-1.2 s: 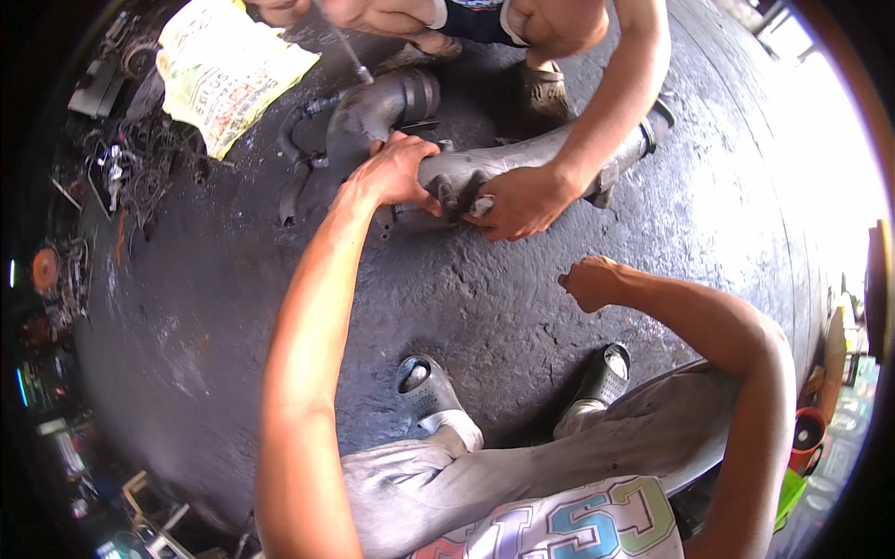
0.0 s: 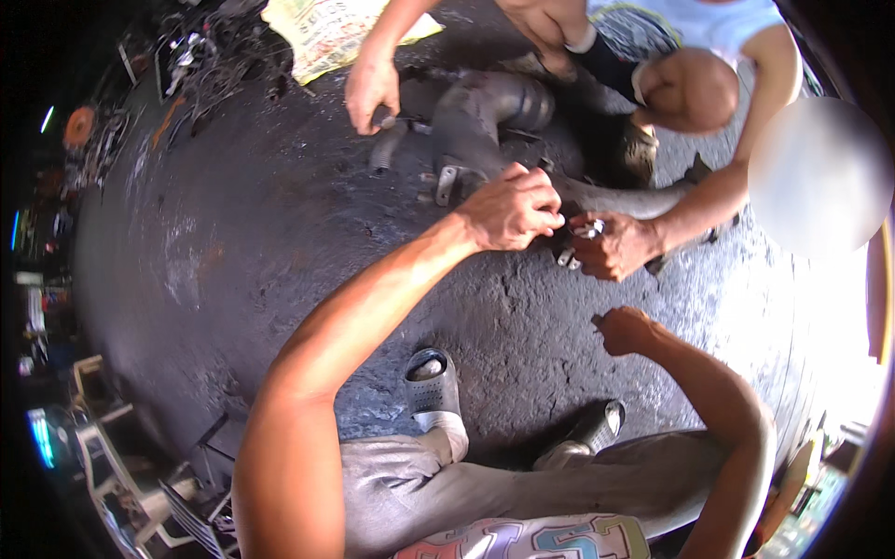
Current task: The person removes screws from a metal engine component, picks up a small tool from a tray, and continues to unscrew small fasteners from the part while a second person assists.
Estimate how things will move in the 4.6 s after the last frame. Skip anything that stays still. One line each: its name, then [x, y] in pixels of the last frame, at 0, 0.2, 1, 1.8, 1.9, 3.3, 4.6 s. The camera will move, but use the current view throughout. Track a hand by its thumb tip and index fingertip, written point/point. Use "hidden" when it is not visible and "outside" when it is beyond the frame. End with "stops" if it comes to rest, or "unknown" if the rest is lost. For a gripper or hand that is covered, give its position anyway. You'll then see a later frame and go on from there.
small dark metal tool: [597, 320] [600, 319] [600, 309] [602, 305] stops
right hand: [612, 337]/[603, 327] [613, 336]/[602, 325] [611, 329]/[603, 314] [611, 325]/[603, 309] [611, 325]/[602, 309] [608, 324]/[596, 307] [614, 322]/[603, 306]

